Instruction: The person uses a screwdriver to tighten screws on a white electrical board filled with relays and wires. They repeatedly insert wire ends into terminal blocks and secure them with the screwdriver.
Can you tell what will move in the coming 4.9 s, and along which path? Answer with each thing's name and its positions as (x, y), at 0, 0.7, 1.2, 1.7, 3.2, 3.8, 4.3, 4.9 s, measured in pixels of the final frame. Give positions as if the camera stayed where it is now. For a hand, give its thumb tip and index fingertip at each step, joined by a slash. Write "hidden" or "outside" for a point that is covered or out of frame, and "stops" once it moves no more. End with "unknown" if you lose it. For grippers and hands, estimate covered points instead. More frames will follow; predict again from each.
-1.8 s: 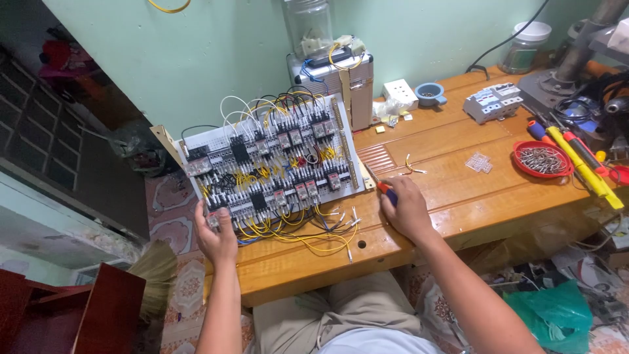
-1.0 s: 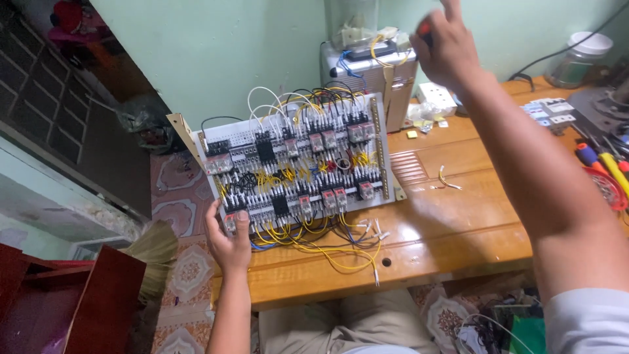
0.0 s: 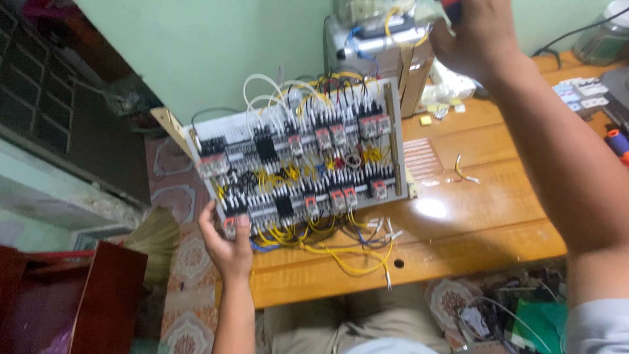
orange and blue screwdriver: hidden (483, 281) (393, 256) (382, 255) (357, 231) (368, 228) (392, 228) (441, 196)
short yellow jumper wire: hidden hidden hidden hidden hidden hidden (361, 227) (382, 247)
left hand: (240, 219)/(215, 204) (357, 226)/(348, 231) (354, 223)/(347, 228) (354, 227)/(348, 229) (349, 229)/(346, 231) (351, 234)/(347, 236) (362, 230)/(360, 238) (376, 237)/(375, 239)

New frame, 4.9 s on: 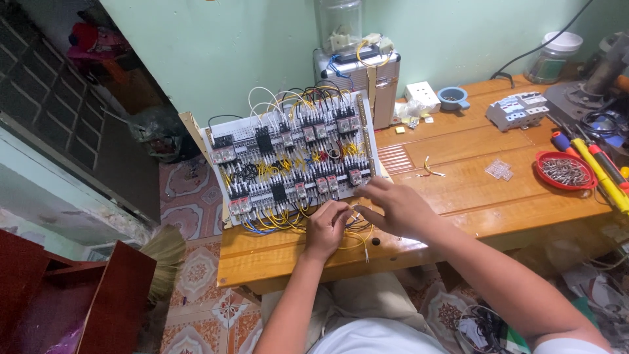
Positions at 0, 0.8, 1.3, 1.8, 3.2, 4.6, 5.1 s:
orange and blue screwdriver: (401, 174) (442, 163) (419, 183) (384, 213) (342, 206) stops
short yellow jumper wire: (354, 211) (423, 175) stops
left hand: (351, 208)/(351, 210) (340, 206)/(334, 206) (337, 207)/(334, 209) (339, 207)/(335, 210) (335, 208)/(332, 207) stops
right hand: (361, 208)/(354, 197) (433, 172)/(431, 167) (436, 171)/(417, 147) (381, 227)/(370, 220) (344, 224)/(335, 212) (351, 229)/(342, 205) (353, 221)/(340, 211)

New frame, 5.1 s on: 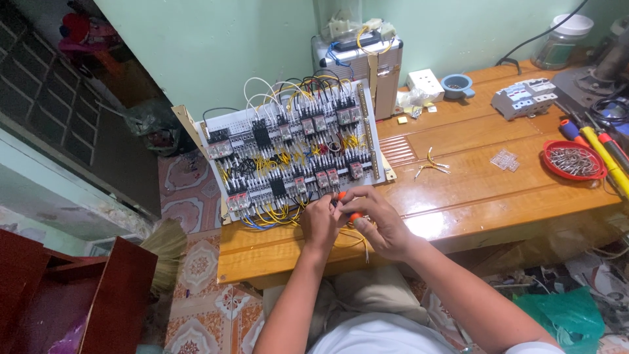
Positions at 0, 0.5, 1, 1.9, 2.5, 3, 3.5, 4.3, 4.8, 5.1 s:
right hand: (356, 220)/(341, 208) (352, 223)/(346, 207) (343, 227)/(345, 208) (340, 229)/(335, 212) (333, 236)/(334, 211) (339, 227)/(333, 215) (352, 229)/(346, 215) (355, 218)/(352, 205) (356, 218)/(354, 205) (346, 222)/(344, 216)

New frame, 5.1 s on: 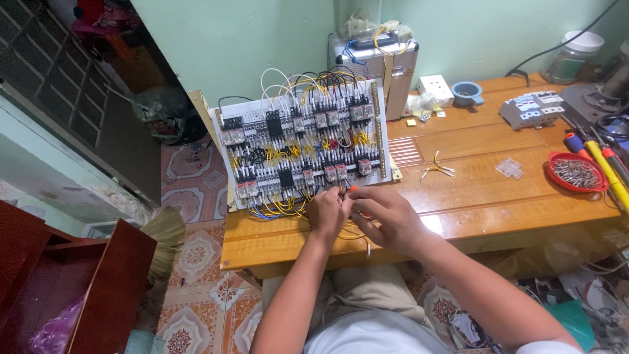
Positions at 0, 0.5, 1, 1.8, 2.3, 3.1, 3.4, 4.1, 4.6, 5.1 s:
left hand: (346, 197)/(344, 195) (345, 200)/(341, 198) (346, 200)/(344, 206) (357, 204)/(348, 202) (354, 206)/(345, 209) (343, 192)/(338, 201) (343, 195)/(337, 197) (341, 197)/(337, 201) (340, 195)/(338, 196) (334, 200)/(337, 199)
right hand: (353, 212)/(352, 206) (342, 210)/(336, 201) (346, 212)/(336, 202) (362, 210)/(353, 191) (364, 211)/(350, 196) (369, 206)/(348, 195) (359, 215)/(353, 196) (372, 213)/(360, 198) (358, 212)/(348, 203) (340, 207)/(333, 195)

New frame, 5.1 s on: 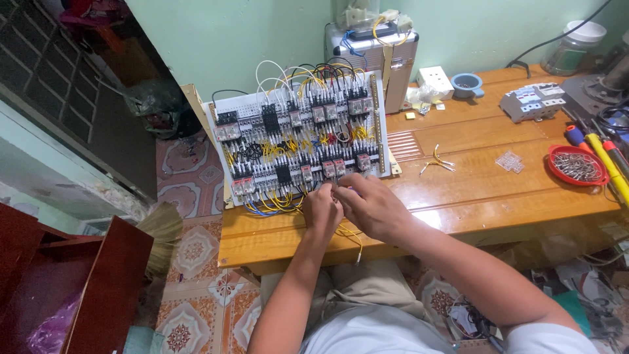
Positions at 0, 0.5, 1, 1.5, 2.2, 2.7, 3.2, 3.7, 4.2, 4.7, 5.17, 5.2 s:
orange and blue screwdriver: (345, 193) (346, 192) (346, 192) (347, 196) (348, 202) (350, 196) (360, 196) (355, 198) (355, 198) (352, 198) (378, 204) (386, 204)
left hand: (333, 197)/(336, 195) (339, 202)/(334, 193) (336, 201)/(332, 198) (345, 206)/(337, 197) (351, 212)/(340, 203) (344, 199)/(337, 202) (348, 199)/(339, 203) (345, 200)/(340, 203) (345, 201)/(341, 203) (350, 206)/(340, 203) (355, 208)/(347, 211) (358, 207)/(351, 210)
right hand: (340, 204)/(332, 192) (335, 200)/(329, 194) (335, 207)/(329, 196) (339, 206)/(333, 198) (344, 225)/(347, 196) (344, 219)/(347, 194) (352, 213)/(355, 195) (347, 221)/(354, 199) (349, 219)/(355, 199) (352, 216)/(348, 203) (380, 225)/(373, 211) (395, 224)/(386, 209)

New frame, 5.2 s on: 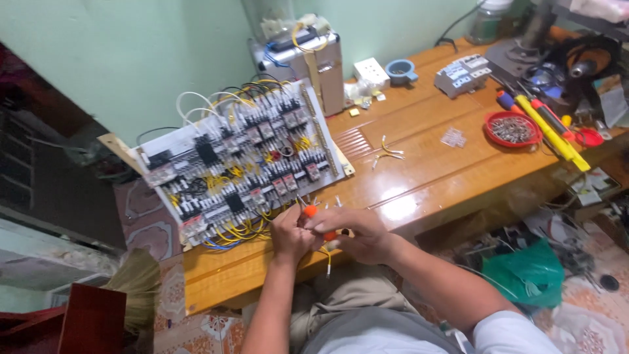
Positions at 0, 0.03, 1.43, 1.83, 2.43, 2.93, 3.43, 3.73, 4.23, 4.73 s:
orange and blue screwdriver: (318, 221) (325, 220) (460, 172) (424, 169) (315, 208) (310, 208) (294, 210) hidden hidden hidden
short blue jumper wires: (316, 204) (317, 203) (373, 149) (368, 158) stops
left hand: (313, 220)/(305, 225) (314, 218)/(308, 224) (363, 147)/(366, 138) (284, 205)/(287, 202) (305, 215)/(303, 206) (299, 209)/(301, 206) (303, 214)/(301, 207) (301, 216)/(295, 219) (302, 219)/(296, 224) (301, 218)/(294, 225)
right hand: (325, 243)/(315, 230) (339, 238)/(327, 225) (479, 168)/(481, 159) (448, 167)/(445, 158) (316, 221)/(313, 207) (311, 220)/(309, 205) (297, 232)/(293, 229) (287, 234)/(293, 225) (286, 228)/(285, 220) (292, 235)/(284, 224)

